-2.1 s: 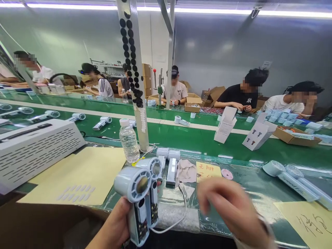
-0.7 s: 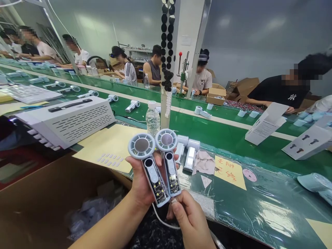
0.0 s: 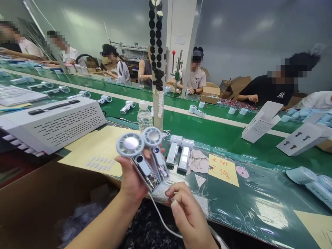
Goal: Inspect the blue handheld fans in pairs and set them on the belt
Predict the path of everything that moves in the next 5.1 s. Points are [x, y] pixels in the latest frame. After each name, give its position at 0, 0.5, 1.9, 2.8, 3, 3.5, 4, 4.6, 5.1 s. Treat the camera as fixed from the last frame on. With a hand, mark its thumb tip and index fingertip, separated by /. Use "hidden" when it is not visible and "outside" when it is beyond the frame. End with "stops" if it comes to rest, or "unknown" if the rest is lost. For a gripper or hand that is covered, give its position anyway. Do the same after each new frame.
light blue handheld fan: [138, 159] [158, 181] [160, 181] [170, 175] [168, 176] [166, 175] [166, 175] [172, 181] [170, 184]
light blue handheld fan: [156, 151] [173, 176] [198, 169] [199, 181] [199, 181] [201, 183] [201, 182] [199, 191] [200, 189]
white charging cable: [165, 225] [183, 211] stops
pale pink wiping cloth: [199, 162] [199, 157] hidden [204, 154] stops
left hand: [117, 157]/[148, 160] [145, 169]/[166, 180] [165, 183]/[171, 165] [177, 192]/[178, 183] [177, 192]/[178, 182] [173, 184]/[175, 180] [174, 182]/[177, 171] [171, 176]/[172, 171] [180, 193]/[181, 177]
right hand: [175, 196]/[171, 209] [207, 147]/[201, 148] [187, 210]/[185, 175] [196, 193]/[189, 185] [197, 195]/[189, 186] [201, 190]/[189, 185] [202, 188]/[188, 182] [207, 185]/[188, 183] [211, 180]/[197, 181]

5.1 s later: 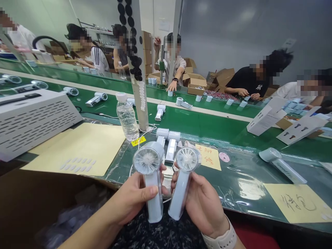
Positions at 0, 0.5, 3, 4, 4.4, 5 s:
light blue handheld fan: [151, 178] [178, 146] [134, 125] [200, 137] [254, 141] [266, 150]
light blue handheld fan: [183, 178] [211, 145] [254, 135] [211, 154] [269, 139] [279, 147]
light blue handheld fan: [161, 138] [161, 138] [161, 138] [161, 138] [159, 138] [149, 142]
light blue handheld fan: [160, 111] [160, 111] [160, 111] [160, 111] [160, 111] [182, 114]
left hand: [160, 186]/[165, 170] [173, 146]/[179, 147] [149, 127]/[150, 125] [192, 148]/[186, 133] [162, 141]/[157, 133] [156, 150]/[153, 142]
right hand: [193, 169]/[181, 171] [210, 148]/[198, 149] [246, 146]/[236, 144] [188, 159]/[200, 134] [257, 158]/[265, 148] [177, 126]/[179, 123]

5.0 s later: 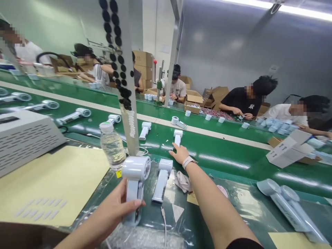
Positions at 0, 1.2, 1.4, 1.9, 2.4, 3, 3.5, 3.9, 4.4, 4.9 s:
light blue handheld fan: [135, 185] [125, 190] [128, 187] [127, 190] [120, 194] [122, 184] [143, 214] outside [155, 233] [169, 225]
light blue handheld fan: [177, 138] [120, 196] [118, 195] [116, 195] [121, 203] [130, 183] [150, 223] outside [169, 248] [179, 222]
white charging cable: [165, 232] outside outside outside outside outside outside stops
pale pink wiping cloth: [183, 182] [183, 182] [183, 182] [183, 182] [183, 182] [183, 182] [184, 174] [171, 242] [167, 181] [186, 175]
left hand: [142, 196]/[141, 179] [107, 183]/[139, 184] [112, 180]/[142, 184] [107, 181]/[138, 188] [100, 184]/[134, 191] [99, 181]/[133, 180] [136, 187]/[152, 220] [168, 206]/[183, 237] [158, 193]/[161, 239] [161, 238]/[172, 200]
right hand: [172, 150]/[174, 146] [142, 237]/[143, 244] [142, 228]/[147, 242] [143, 229]/[140, 242] [147, 227]/[147, 245] [153, 219]/[151, 235] [191, 180]/[181, 176] [177, 239]/[157, 201] [176, 173]/[170, 181] unknown

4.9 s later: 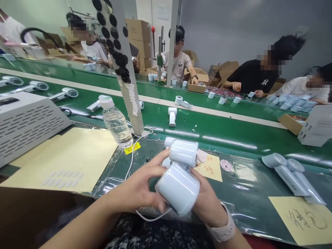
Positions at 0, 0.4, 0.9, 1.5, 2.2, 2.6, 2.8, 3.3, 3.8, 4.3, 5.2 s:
light blue handheld fan: [176, 188] [156, 162] [159, 160] [154, 160] [156, 163] [142, 160] [151, 160] [166, 177] [164, 178] [168, 179] [161, 197]
light blue handheld fan: [188, 180] [195, 165] [191, 166] [191, 172] [190, 173] [215, 188] [199, 172] [189, 183] [194, 186] [197, 183] [198, 198]
left hand: [169, 199]/[178, 169] [164, 180]/[168, 160] [165, 176]/[168, 160] [161, 168]/[162, 158] [163, 171]/[163, 166] [156, 172]/[154, 168] [161, 171]/[153, 161] [164, 175]/[164, 166] [172, 179]/[174, 179] [168, 176]/[173, 168] [167, 186]/[170, 181]

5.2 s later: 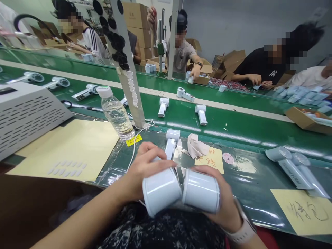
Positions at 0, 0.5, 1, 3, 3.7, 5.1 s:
light blue handheld fan: [162, 188] [130, 147] [126, 143] [155, 176] [247, 141] [307, 166]
light blue handheld fan: [171, 143] [171, 143] [171, 143] [171, 143] [175, 135] [168, 141]
light blue handheld fan: [200, 190] [270, 186] hidden [198, 180] [265, 145] [325, 162]
light blue handheld fan: [163, 106] [163, 106] [163, 106] [163, 106] [163, 106] [181, 107]
left hand: [169, 177]/[171, 173] [157, 159]/[155, 148] [145, 160]/[147, 148] [144, 152]/[173, 159] [187, 155]/[188, 144] [171, 153]/[177, 151]
right hand: [190, 206]/[196, 173] [249, 187]/[244, 173] unknown

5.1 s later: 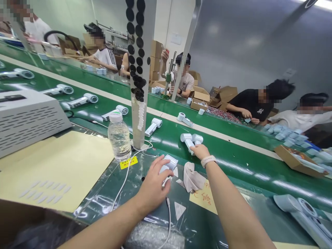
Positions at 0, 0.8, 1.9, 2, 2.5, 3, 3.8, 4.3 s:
light blue handheld fan: [168, 168] [152, 183] [142, 186] [141, 189] [148, 194] [189, 227] [168, 187] [162, 188]
light blue handheld fan: [198, 141] [178, 174] stops
light blue handheld fan: [188, 142] [175, 179] [166, 178] [166, 178] [176, 187] [216, 205] [225, 215] [219, 216]
white charging cable: [169, 232] outside outside outside outside outside stops
left hand: [169, 183]/[176, 181] [138, 174]/[160, 170] [122, 178]/[154, 187] [120, 186]/[155, 191] [127, 183]/[163, 188] [174, 225]/[177, 197] [174, 209]/[178, 184] [169, 198]/[172, 186]
right hand: [191, 147]/[193, 145] [169, 207]/[166, 206] [164, 218]/[160, 237] [168, 213]/[163, 234] [182, 217]/[170, 231] [186, 217]/[183, 190] [197, 208]/[195, 190] [196, 210]/[192, 195]

